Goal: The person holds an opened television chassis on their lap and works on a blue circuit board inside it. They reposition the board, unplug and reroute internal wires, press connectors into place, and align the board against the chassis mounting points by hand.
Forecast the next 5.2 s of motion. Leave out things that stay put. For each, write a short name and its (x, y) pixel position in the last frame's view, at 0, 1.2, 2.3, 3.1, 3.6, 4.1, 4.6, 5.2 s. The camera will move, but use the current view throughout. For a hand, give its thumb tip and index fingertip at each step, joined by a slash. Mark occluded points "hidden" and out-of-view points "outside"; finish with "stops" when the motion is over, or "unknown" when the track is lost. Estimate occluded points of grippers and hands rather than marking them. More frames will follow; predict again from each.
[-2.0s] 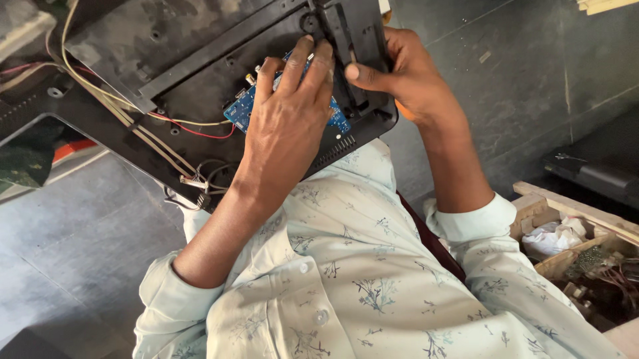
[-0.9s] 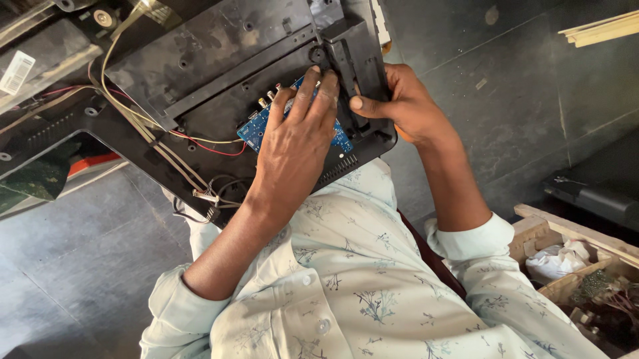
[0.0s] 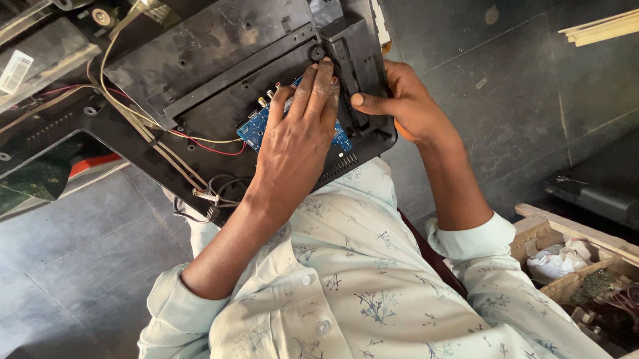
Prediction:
black television chassis: (210, 55) (217, 52) (219, 47) (217, 45) (217, 46) (222, 46) (222, 20) (228, 27)
blue circuit board: (257, 128) (255, 130) (298, 121) (302, 105) (303, 102) (305, 100) (304, 89) (300, 105)
left hand: (322, 121)/(326, 82) (319, 126)/(324, 86) (272, 159)/(247, 123) (268, 137)/(247, 98) (269, 129)/(244, 103) (273, 125)/(248, 102) (271, 116)/(243, 96) (274, 140)/(243, 108)
right hand: (351, 103)/(348, 83) (353, 99)/(354, 85) (353, 96)/(350, 79) (353, 99)/(350, 83) (353, 98)/(352, 84) (354, 96)/(354, 66) (364, 77)/(359, 57) (363, 91)/(354, 70)

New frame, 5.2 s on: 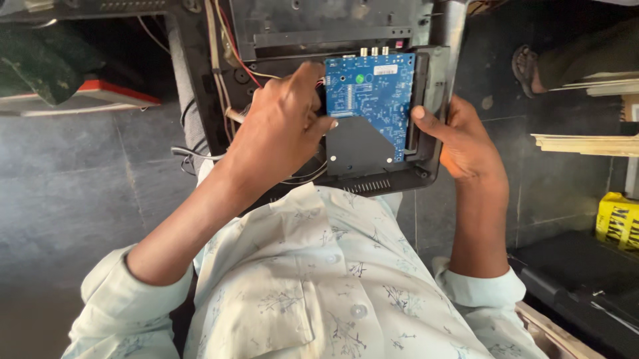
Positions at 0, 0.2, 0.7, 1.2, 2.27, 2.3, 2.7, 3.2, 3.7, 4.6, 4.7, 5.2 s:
black television chassis: (319, 12) (320, 13) (291, 11) (283, 5) (313, 15) (314, 15) (312, 11) (313, 16) (309, 22) (307, 24) (306, 24) (308, 18)
blue circuit board: (369, 100) (367, 99) (360, 102) (356, 102) (365, 101) stops
left hand: (328, 124)/(318, 82) (321, 158)/(318, 59) (313, 166)/(304, 59) (307, 167)/(301, 58) (324, 166)/(312, 61) (323, 167)/(312, 62) (323, 170)/(313, 63) (322, 170)/(313, 65) (319, 171)/(312, 63) (319, 165)/(302, 72) (319, 166)/(298, 67) (319, 167)/(302, 66)
right hand: (418, 111)/(410, 93) (415, 113)/(406, 97) (396, 114)/(388, 107) (388, 117)/(382, 107) (438, 115)/(405, 90) (451, 105)/(405, 86) (499, 27)/(428, 10) (481, 24)/(418, 26) (473, 35)/(417, 36) (464, 42)/(423, 32) (464, 43)/(422, 32) (467, 33)/(422, 19)

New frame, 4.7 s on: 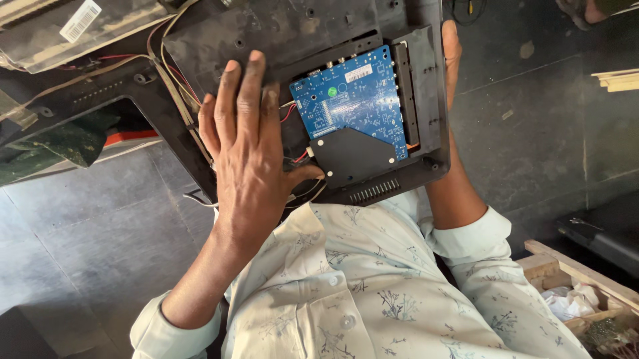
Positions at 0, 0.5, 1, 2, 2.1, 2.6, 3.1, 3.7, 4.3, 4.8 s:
blue circuit board: (351, 108) (350, 108) (349, 110) (349, 110) (350, 111) (348, 113) (342, 121) stops
long black plastic bracket strip: (307, 63) (307, 63) (307, 63) (307, 63) (307, 63) (307, 63) (307, 63) (296, 64) (293, 75) (285, 82)
left hand: (321, 178)/(272, 87) (321, 179)/(276, 84) (320, 181)/(280, 81) (321, 178)/(256, 96) (321, 179)/(256, 96) (321, 182)/(261, 93) (298, 174)/(247, 83) (233, 99)/(223, 84) (229, 106)/(232, 88) (209, 109)/(219, 94)
right hand: (458, 5)/(400, 10) outside outside/(396, 1) (456, 2)/(398, 10) outside/(399, 10) unknown

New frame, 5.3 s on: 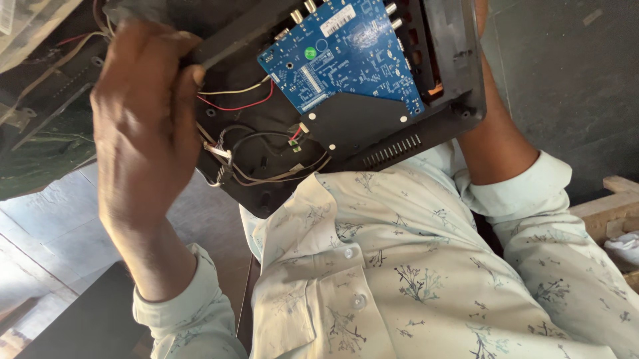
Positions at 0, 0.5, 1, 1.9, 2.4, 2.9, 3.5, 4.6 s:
long black plastic bracket strip: (250, 25) (234, 31) (235, 36) (263, 25) (273, 20) (232, 10) (264, 30) (282, 24)
left hand: (183, 72)/(188, 56) (183, 69)/(183, 41) (191, 65)/(189, 35) (213, 85)/(207, 80) (210, 84)/(204, 69) (197, 73)/(184, 53) (206, 96)/(205, 75) (240, 89)/(230, 49)

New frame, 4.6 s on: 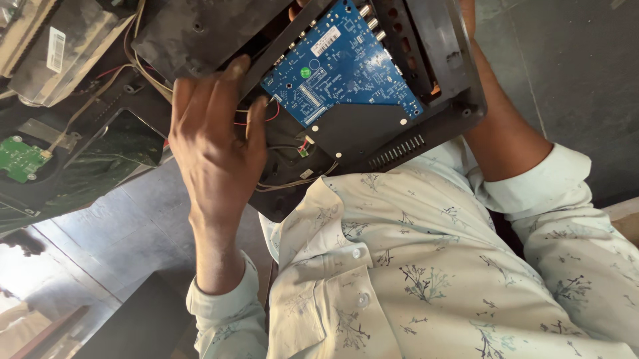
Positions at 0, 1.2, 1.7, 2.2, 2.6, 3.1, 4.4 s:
black television chassis: (215, 25) (219, 9) (228, 5) (232, 5) (240, 8) (277, 17) (235, 5)
blue circuit board: (339, 83) (344, 72) (344, 69) (344, 69) (345, 74) (339, 68) (351, 57)
long black plastic bracket strip: (285, 42) (295, 22) (305, 15) (302, 14) (308, 13) stops
left hand: (253, 103)/(242, 68) (259, 86)/(248, 60) (267, 82)/(255, 54) (268, 83)/(257, 51) (285, 99)/(264, 32) (306, 105)/(286, 47) (307, 102)/(289, 61)
right hand: outside (418, 49)/(401, 32) (422, 51)/(419, 31) (416, 54)/(408, 23) (418, 49)/(419, 24) (443, 32)/(441, 13) (403, 30)/(412, 4)

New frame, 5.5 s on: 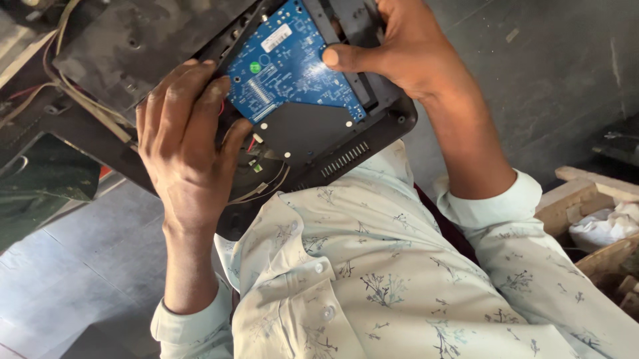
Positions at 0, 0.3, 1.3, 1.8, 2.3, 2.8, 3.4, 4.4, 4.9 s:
black television chassis: (160, 30) (157, 33) (159, 21) (166, 25) (175, 22) (165, 39) (164, 32) (167, 36) (178, 31)
blue circuit board: (290, 78) (288, 81) (288, 81) (286, 79) (287, 81) (286, 91) stops
long black plastic bracket strip: (240, 40) (239, 41) (242, 31) (237, 26) (232, 24) (239, 36) (236, 27) (226, 38) (228, 33)
left hand: (253, 122)/(222, 87) (251, 126)/(229, 82) (251, 131)/(219, 80) (192, 116)/(205, 75) (183, 104)/(191, 85) (205, 115)/(209, 81) (211, 99)/(204, 78) (214, 100)/(200, 47) (213, 99)/(200, 47)
right hand: (330, 64)/(336, 29) (324, 69)/(326, 23) (326, 65)/(340, 45) (333, 60)/(339, 35) (335, 58)/(339, 26) (333, 60)/(347, 37) (335, 61)/(344, 33) (339, 63)/(345, 23) (333, 64)/(337, 26)

